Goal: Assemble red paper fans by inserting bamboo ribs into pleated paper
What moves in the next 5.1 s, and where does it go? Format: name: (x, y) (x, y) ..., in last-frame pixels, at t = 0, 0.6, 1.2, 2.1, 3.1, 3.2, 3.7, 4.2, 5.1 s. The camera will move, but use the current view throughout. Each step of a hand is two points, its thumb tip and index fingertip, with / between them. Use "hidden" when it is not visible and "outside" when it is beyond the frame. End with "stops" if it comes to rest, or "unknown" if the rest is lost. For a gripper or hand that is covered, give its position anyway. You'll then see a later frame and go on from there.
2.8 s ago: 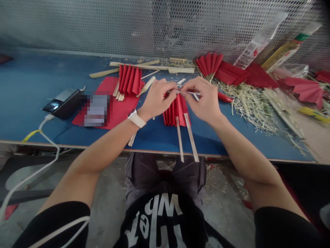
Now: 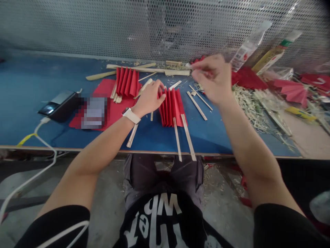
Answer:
short white strip of double-sided tape: hidden (177, 94) (178, 97) (176, 103) (177, 99) (177, 99) (183, 97) hidden hidden
left hand: (166, 95)/(164, 89) (180, 93)/(172, 95) (173, 89)/(170, 94) (173, 99)/(172, 95) (179, 97)/(173, 96) (179, 98)/(174, 97) (177, 98)/(174, 99) (174, 99)/(174, 99) (179, 97)/(175, 99)
right hand: (183, 77)/(185, 73) (172, 100)/(174, 96) (180, 88)/(178, 88) (169, 108)/(178, 97) (170, 99)/(179, 101) (170, 100)/(179, 101) (168, 101)/(176, 96) (170, 96)/(176, 101) (188, 80)/(193, 86)

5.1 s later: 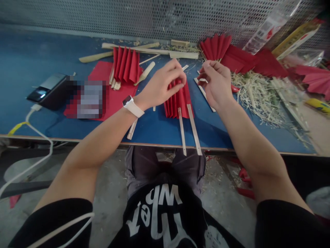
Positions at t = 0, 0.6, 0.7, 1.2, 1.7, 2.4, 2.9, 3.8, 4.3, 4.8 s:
short white strip of double-sided tape: hidden hidden hidden hidden hidden (191, 72) (189, 72) (181, 84) (184, 87) (182, 89)
left hand: (186, 84)/(181, 85) (170, 63)/(159, 60) (173, 65)/(161, 62) (161, 66)/(162, 63) (172, 60)/(167, 56) (158, 67)/(161, 70) (190, 76)/(187, 70) (182, 80)/(180, 79) (175, 93)/(176, 89) (175, 99)/(175, 99)
right hand: (197, 63)/(202, 71) (187, 68)/(191, 76) (186, 68)/(190, 76) (187, 66)/(186, 76) (187, 67)/(185, 76) (189, 64)/(185, 71) (190, 65)/(183, 71) (181, 78)/(185, 78) (176, 86)/(187, 84) (172, 107)/(182, 86)

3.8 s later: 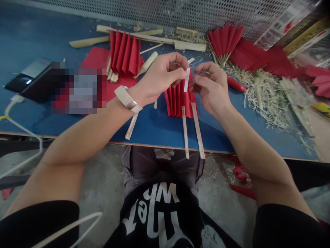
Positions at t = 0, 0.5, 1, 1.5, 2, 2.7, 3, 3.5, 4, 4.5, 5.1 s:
short white strip of double-sided tape: (187, 80) (190, 84) (188, 86) (191, 87) (189, 101) (186, 109) stops
left hand: (189, 76)/(187, 74) (179, 90)/(180, 85) (178, 96)/(178, 97) (180, 101)/(180, 103) (176, 103)/(179, 106) (180, 103)/(182, 102) (182, 102)/(181, 103) (182, 103)/(182, 104) (182, 104)/(179, 105) (180, 108)/(180, 104) (180, 97)/(182, 98)
right hand: (188, 73)/(191, 74) (182, 81)/(193, 80) (175, 105)/(188, 82) (179, 103)/(189, 84) (179, 100)/(191, 92) (181, 111)/(186, 98) (180, 114)/(189, 100) (186, 116)/(187, 105) (183, 115)/(188, 108) (190, 116)/(191, 111) (192, 118)/(193, 113)

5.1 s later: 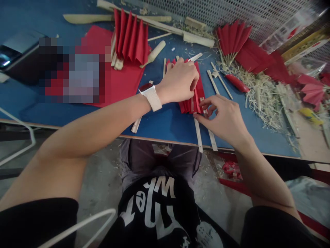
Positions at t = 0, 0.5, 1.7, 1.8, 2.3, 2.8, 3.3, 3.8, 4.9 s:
red pleated paper fan with two bamboo ribs: (191, 90) (189, 89) (202, 68) (201, 67) (200, 71) (194, 79) stops
short white strip of double-sided tape: (192, 104) hidden (203, 88) (202, 87) (201, 88) (194, 95) stops
left hand: (187, 92)/(189, 94) (189, 81)/(197, 85) (199, 95)/(205, 95) (200, 93)/(204, 95) (198, 85)/(203, 90) (191, 85)/(192, 87) (190, 87)/(192, 89) (191, 88)/(193, 88) (188, 91)/(189, 88)
right hand: (197, 115)/(199, 109) (189, 99)/(192, 98) (197, 72)/(208, 84) (197, 74)/(206, 84) (195, 81)/(204, 87) (198, 92)/(197, 95) (192, 89)/(194, 92) (195, 90)/(195, 92) (191, 89)/(195, 91)

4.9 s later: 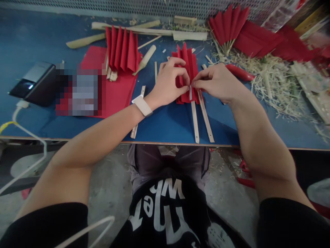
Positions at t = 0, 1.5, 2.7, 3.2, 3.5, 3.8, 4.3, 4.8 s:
left hand: (184, 89)/(184, 86) (189, 88)/(187, 87) (186, 87)/(185, 86) (187, 87)/(185, 87) (187, 87)/(185, 87) (185, 86)/(185, 87) (186, 85)/(185, 89) (190, 84)/(192, 91)

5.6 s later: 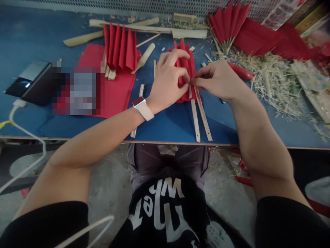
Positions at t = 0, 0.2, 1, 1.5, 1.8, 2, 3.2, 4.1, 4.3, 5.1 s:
short white strip of double-sided tape: (190, 90) (190, 90) (191, 93) (190, 91) (191, 91) (190, 91) (191, 92) (191, 91) (191, 91) (151, 137)
left hand: (190, 84)/(189, 91) (188, 84)/(187, 88) (189, 89)/(186, 88) (186, 81)/(185, 83) (187, 80)/(186, 84) (186, 80)/(187, 83) (190, 86)/(186, 89) (184, 87)/(185, 88) (183, 88)/(185, 88) (168, 145)/(159, 131)

